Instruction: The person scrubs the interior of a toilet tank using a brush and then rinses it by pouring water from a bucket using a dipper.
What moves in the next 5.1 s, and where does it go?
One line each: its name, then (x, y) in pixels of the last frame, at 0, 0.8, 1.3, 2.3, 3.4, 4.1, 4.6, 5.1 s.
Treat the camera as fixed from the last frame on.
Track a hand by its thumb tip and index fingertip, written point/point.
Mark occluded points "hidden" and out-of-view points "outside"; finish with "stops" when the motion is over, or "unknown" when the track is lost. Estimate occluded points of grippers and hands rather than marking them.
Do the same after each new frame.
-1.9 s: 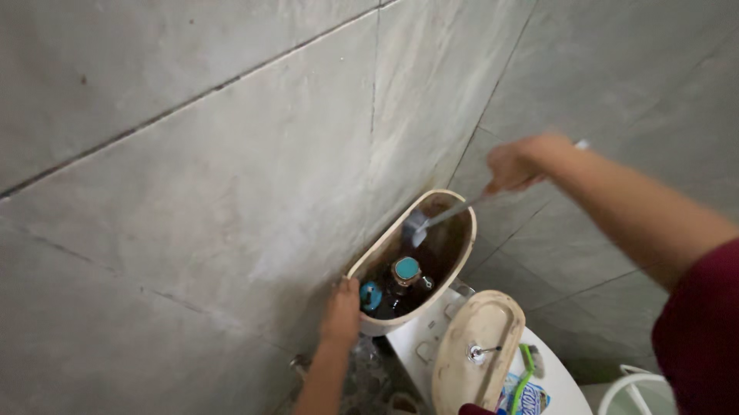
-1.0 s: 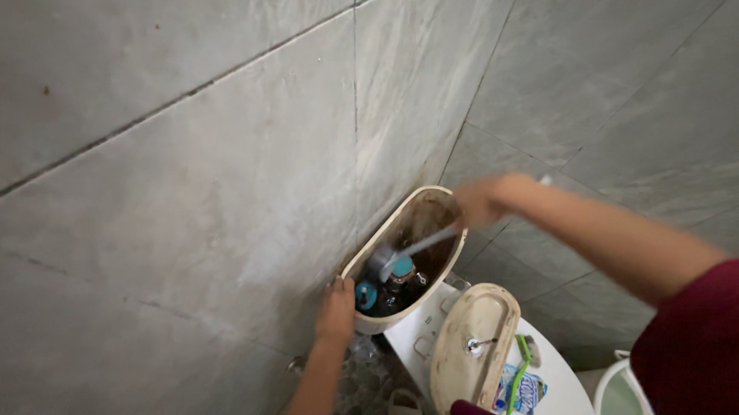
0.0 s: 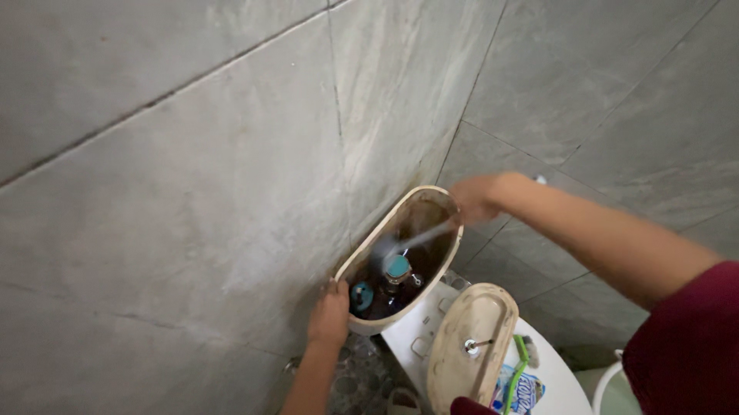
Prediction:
long-handled grey toilet brush: (445, 227) (461, 229) (484, 233) (501, 257) (461, 214) (451, 206) (454, 205) (464, 192)
left hand: (342, 308)/(339, 281) (344, 308)/(338, 291) (333, 306)/(328, 283) (399, 356)/(350, 304) (409, 294)/(320, 305) (410, 294)/(320, 305) stops
right hand: (443, 224)/(450, 225) (493, 230)/(508, 222) (525, 232)/(524, 227) (526, 266)/(538, 269) (478, 217)/(491, 207) (475, 205)/(486, 190) (470, 204)/(484, 193) (482, 188)/(508, 180)

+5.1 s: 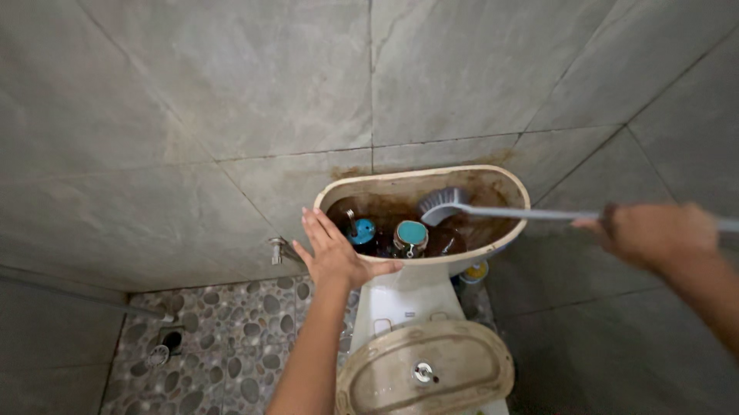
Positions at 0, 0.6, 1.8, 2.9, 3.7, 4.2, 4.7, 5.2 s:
long-handled grey toilet brush: (560, 216) (556, 188) (600, 193) (552, 215) (564, 192) (551, 180) (540, 153) (526, 138)
left hand: (401, 270)/(312, 209) (406, 279)/(313, 217) (411, 282)/(321, 224) (411, 282)/(321, 222) (408, 280)/(319, 221) stops
right hand: (589, 224)/(638, 241) (592, 187)/(652, 193) (611, 204)/(670, 207) (559, 214)/(578, 208) (571, 193)/(611, 197) (556, 191)/(584, 181) (548, 160)/(580, 143) (542, 146)/(575, 121)

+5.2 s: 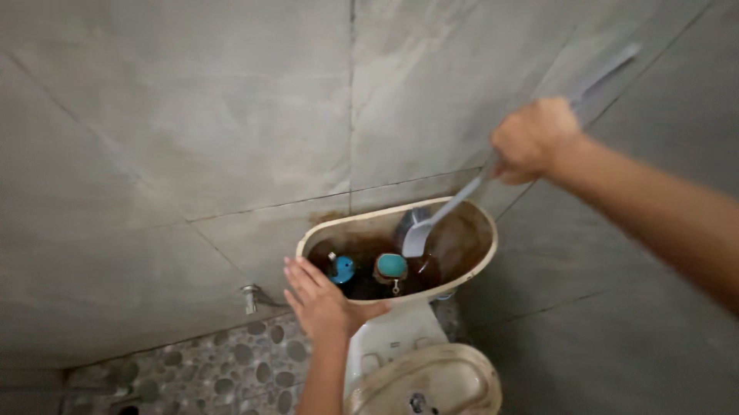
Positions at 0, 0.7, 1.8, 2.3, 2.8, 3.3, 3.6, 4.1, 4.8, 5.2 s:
long-handled grey toilet brush: (490, 171) (475, 142) (494, 237) (471, 244) (443, 219) (384, 201) (385, 224) (487, 231) (460, 299) (447, 282)
left hand: (389, 308)/(294, 257) (385, 308)/(291, 263) (364, 304)/(292, 259) (362, 305)/(291, 259) (364, 307)/(291, 261) (361, 307)/(288, 260) (358, 308)/(286, 260) (347, 303)/(292, 260) (310, 308)/(292, 262) (309, 312)/(293, 265)
right hand: (504, 178)/(531, 155) (473, 164)/(519, 144) (495, 248)/(533, 247) (468, 258)/(517, 267) (436, 230)/(475, 233) (392, 216)/(401, 220) (389, 224)/(399, 228) (546, 260)/(564, 244) (485, 294)/(517, 331) (457, 301)/(480, 288)

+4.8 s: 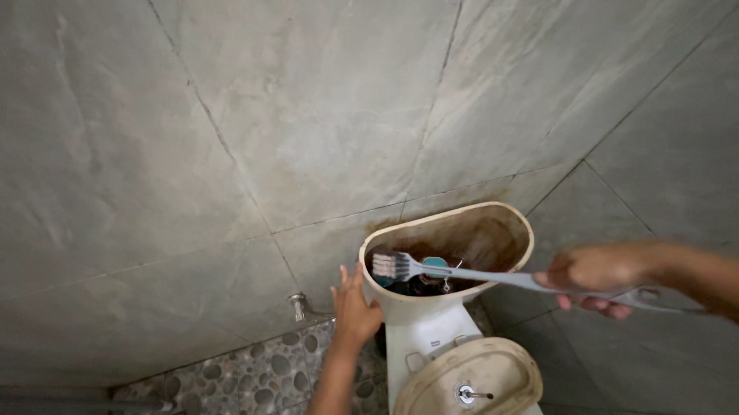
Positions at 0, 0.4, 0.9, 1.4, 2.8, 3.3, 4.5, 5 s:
long-handled grey toilet brush: (520, 280) (504, 270) (496, 279) (500, 319) (502, 301) (467, 260) (440, 239) (440, 248)
left hand: (374, 303)/(356, 263) (375, 306)/(357, 266) (382, 308)/(358, 266) (394, 309)/(360, 266) (426, 283)/(401, 266) (411, 298)/(404, 289) (390, 298)/(355, 259) (390, 302)/(355, 263)
right hand: (541, 274)/(570, 302) (517, 281)/(530, 274) (514, 296)/(520, 284) (516, 336)/(519, 338) (507, 307)/(511, 301) (477, 267)/(520, 276) (441, 245)/(467, 242) (444, 255)/(473, 253)

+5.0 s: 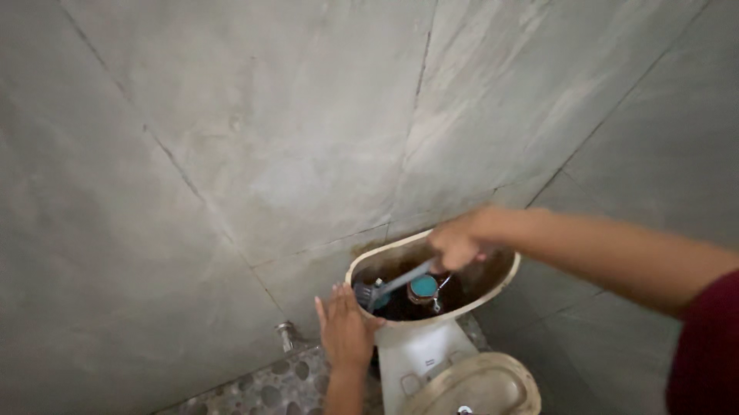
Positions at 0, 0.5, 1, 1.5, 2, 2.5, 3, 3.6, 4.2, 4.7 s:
long-handled grey toilet brush: (432, 264) (431, 262) (438, 266) (437, 266) (435, 244) (433, 244) (451, 243) (517, 244) (563, 377) outside
left hand: (384, 322)/(345, 284) (381, 312)/(342, 277) (386, 313)/(344, 276) (383, 317)/(341, 277) (381, 315)/(339, 277) (383, 315)/(340, 278) (386, 314)/(342, 278) (385, 312)/(334, 284) (575, 387)/(559, 390) outside
right hand: (436, 271)/(465, 266) (437, 276)/(456, 273) (445, 272)/(469, 266) (447, 272)/(471, 268) (444, 242)/(459, 241) (443, 244)/(453, 244) (457, 242)/(474, 244) (538, 254)/(561, 259) outside outside

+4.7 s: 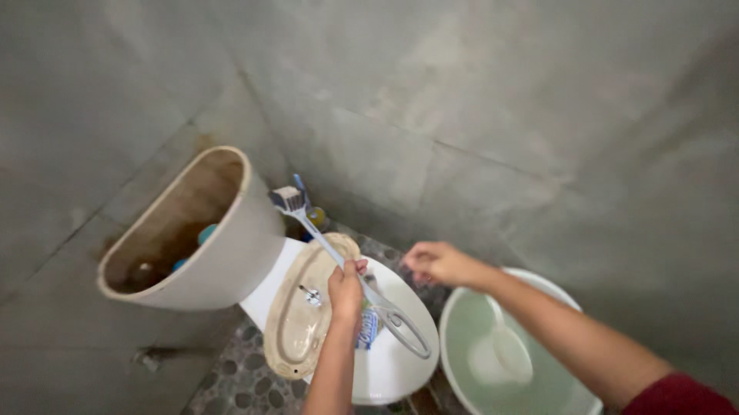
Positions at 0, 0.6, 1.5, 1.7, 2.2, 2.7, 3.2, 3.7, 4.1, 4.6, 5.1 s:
long-handled grey toilet brush: (349, 271) (399, 333) (371, 343) (371, 346) (380, 349) (379, 333) stops
white plastic water dipper: (500, 349) (500, 349) (507, 361) (512, 367) (503, 375) (485, 370) (522, 349) (341, 264) (85, 209) (184, 118) (232, 162)
left hand: (349, 261)/(361, 261) (403, 329)/(410, 336) (368, 361)/(352, 365) (368, 363)/(350, 366) (378, 361)/(361, 364) (441, 359)/(432, 353) (458, 348)/(448, 332) (276, 248)/(276, 246) (133, 216)/(129, 212) (153, 182)/(162, 185) (200, 212)/(208, 213)
right hand: (410, 261)/(408, 265) (485, 339)/(478, 330) (506, 341)/(504, 338) (513, 346)/(508, 338) (522, 407)/(528, 397) (485, 380)/(489, 395) (526, 376)/(533, 398) (378, 305)/(374, 308) (135, 248)/(141, 252) (199, 148)/(203, 156) (251, 192)/(265, 190)

